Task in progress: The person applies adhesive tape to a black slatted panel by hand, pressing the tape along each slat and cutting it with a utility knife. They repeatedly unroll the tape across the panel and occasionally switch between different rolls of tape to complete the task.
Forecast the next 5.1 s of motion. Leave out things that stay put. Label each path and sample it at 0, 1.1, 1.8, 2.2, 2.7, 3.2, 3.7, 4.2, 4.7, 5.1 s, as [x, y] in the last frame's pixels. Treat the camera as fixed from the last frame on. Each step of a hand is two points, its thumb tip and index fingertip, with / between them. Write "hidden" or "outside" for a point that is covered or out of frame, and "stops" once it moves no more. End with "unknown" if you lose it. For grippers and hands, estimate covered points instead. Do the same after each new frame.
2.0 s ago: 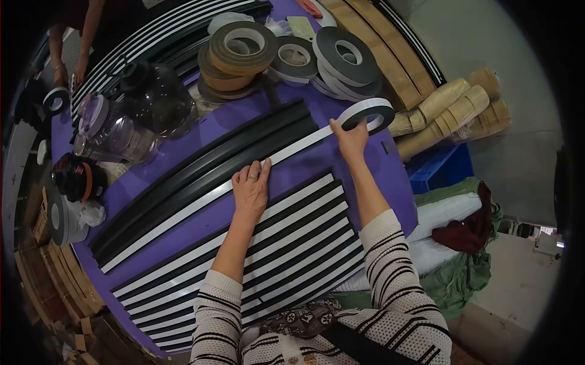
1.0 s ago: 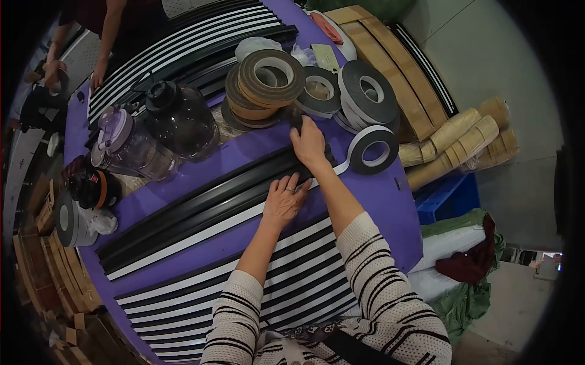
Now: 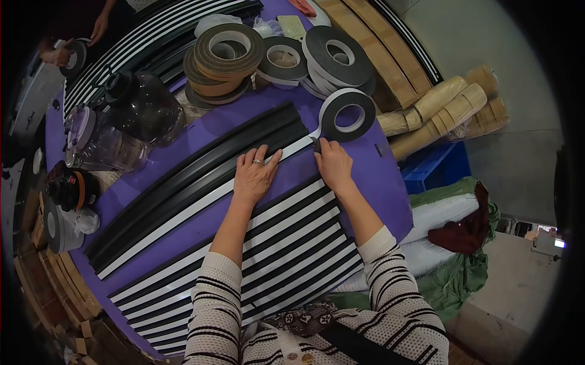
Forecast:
black foam tape roll with white backing: [347, 115] [354, 117] [213, 188] [294, 155] [278, 136] [279, 133] [281, 139] [274, 140] [339, 126] [349, 117]
dark-handled utility knife: [317, 145] [237, 109] stops
long black slat: [203, 203] [199, 204] [203, 231] stops
long black slat: [195, 188] [195, 188] [195, 188] [195, 188] [195, 188] [195, 188] [195, 188] [184, 202] [192, 197] [199, 192]
left hand: [274, 166]/[280, 152] [274, 168]/[281, 154] [172, 233]/[177, 226] [113, 264]/[112, 261] [95, 265]/[95, 266] [93, 268]/[94, 269] [95, 265]/[96, 265] [97, 257]/[92, 259] [239, 182]/[240, 167] [239, 185]/[242, 165]
right hand: [317, 153]/[322, 140] [330, 119]/[349, 115] [196, 213]/[195, 190] [290, 158]/[283, 146] [234, 157]/[251, 145] [233, 154]/[254, 138] [234, 156]/[257, 151] [234, 160]/[251, 152] [316, 123]/[319, 121] [314, 123]/[332, 120]

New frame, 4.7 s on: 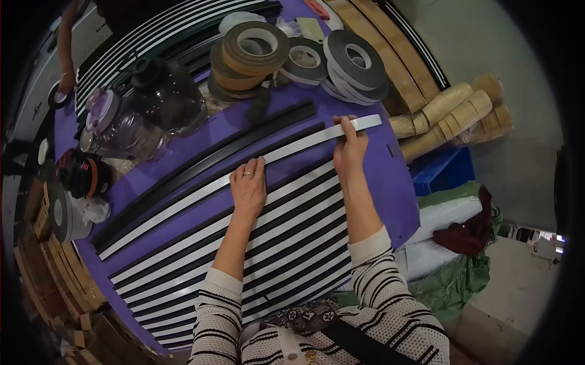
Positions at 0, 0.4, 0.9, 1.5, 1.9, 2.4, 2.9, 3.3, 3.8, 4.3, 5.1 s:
black foam tape roll with white backing: [357, 125] [363, 118] [364, 111] [364, 112] [364, 112] [364, 112] [363, 110] [382, 136] [210, 186] [240, 143] [224, 145]
dark-handled utility knife: [261, 103] [261, 103] [261, 103] [323, 140] [336, 138] [309, 107] [281, 97] stops
long black slat: [207, 190] [215, 185] [208, 191] [208, 191] [208, 191] [208, 191] [211, 190] [202, 193] [211, 211] stops
left hand: [260, 174]/[263, 159] [259, 177]/[264, 158] [259, 178]/[263, 159] [275, 162]/[278, 149] [301, 150]/[307, 137] [299, 148]/[305, 136] [301, 149]/[309, 135] [248, 161]/[247, 153] [178, 218]/[183, 211] [93, 245]/[92, 245] [95, 243]/[94, 244]
right hand: [339, 121]/[341, 119] [332, 122]/[348, 120] [316, 117]/[331, 111] [316, 147]/[332, 131] [337, 142]/[339, 134] [311, 118]/[317, 103] [340, 112]/[356, 107] [387, 149]/[373, 123] [197, 207]/[200, 180] [214, 160]/[223, 151] [201, 165]/[217, 161]

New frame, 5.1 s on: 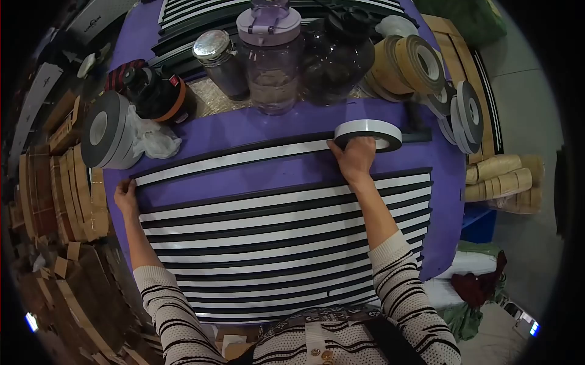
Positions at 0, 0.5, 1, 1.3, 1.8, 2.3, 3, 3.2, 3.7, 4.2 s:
black foam tape roll with white backing: [367, 136] [373, 159] [464, 157] [455, 153] [464, 158] [464, 158] [464, 158] [466, 158] [476, 190] [465, 203]
dark-handled utility knife: [413, 114] [413, 114] [413, 114] [413, 114] [413, 113] [436, 166] [412, 120] [395, 119] stops
long black slat: [271, 152] [278, 155] [300, 152] [307, 155] [307, 155] [307, 155] [307, 155] [307, 155] [304, 156] [276, 171]
left hand: [132, 180]/[131, 180] [324, 168]/[326, 159] [332, 167]/[342, 152] [330, 167]/[340, 152] [341, 164]/[348, 150] [385, 159]/[396, 149] [386, 158]/[397, 150] [385, 157]/[396, 149] [384, 158]/[392, 150] [278, 166]/[273, 163]
right hand: [329, 143]/[346, 146] [345, 157]/[356, 147] [444, 146]/[450, 150] [432, 143]/[442, 147] [419, 123]/[431, 119] [437, 169]/[447, 163] [420, 132]/[428, 120] [439, 147]/[452, 144] [460, 184]/[466, 180] [388, 170]/[393, 153]

